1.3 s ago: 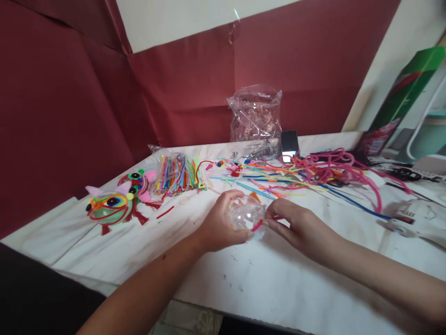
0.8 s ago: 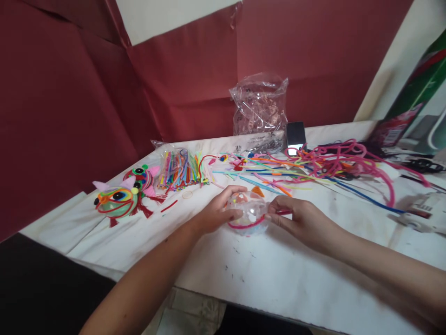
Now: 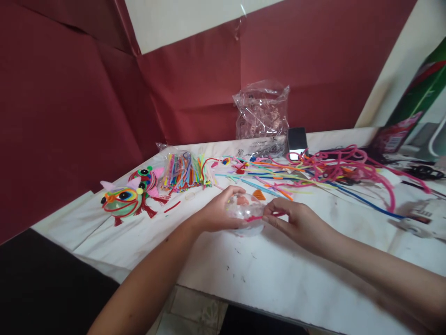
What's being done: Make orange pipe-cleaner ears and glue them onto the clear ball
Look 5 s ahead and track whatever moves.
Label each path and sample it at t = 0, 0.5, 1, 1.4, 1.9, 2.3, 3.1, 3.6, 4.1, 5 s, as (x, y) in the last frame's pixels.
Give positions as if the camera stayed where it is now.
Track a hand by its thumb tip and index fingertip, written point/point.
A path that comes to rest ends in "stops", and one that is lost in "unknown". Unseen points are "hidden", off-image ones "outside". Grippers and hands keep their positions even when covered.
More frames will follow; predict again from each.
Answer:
short pink pipe cleaner: (256, 219) (258, 223) (257, 220) (256, 221) (253, 223) (259, 224) (260, 231) (256, 225) (258, 222) (255, 215)
left hand: (249, 227)/(247, 194) (251, 231)/(251, 198) (247, 230)/(250, 198) (247, 229)/(249, 198) (246, 230)/(251, 201) (238, 229)/(248, 200) (239, 230)/(247, 200) (241, 229)/(247, 200) (242, 227)/(246, 200) (246, 223)/(246, 198)
right hand: (265, 216)/(267, 222) (266, 220)/(268, 226) (266, 216)/(269, 219) (265, 216)/(268, 222) (262, 219)/(265, 226) (268, 227)/(268, 227) (266, 233)/(267, 239) (267, 228)/(267, 233) (267, 224)/(265, 228) (270, 210)/(263, 214)

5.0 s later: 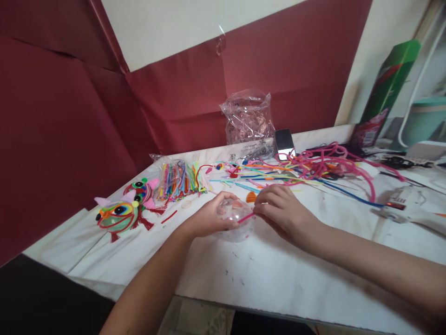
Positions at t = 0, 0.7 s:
short pink pipe cleaner: (247, 218) (247, 208)
right hand: (260, 211)/(254, 216) (357, 179)/(350, 176)

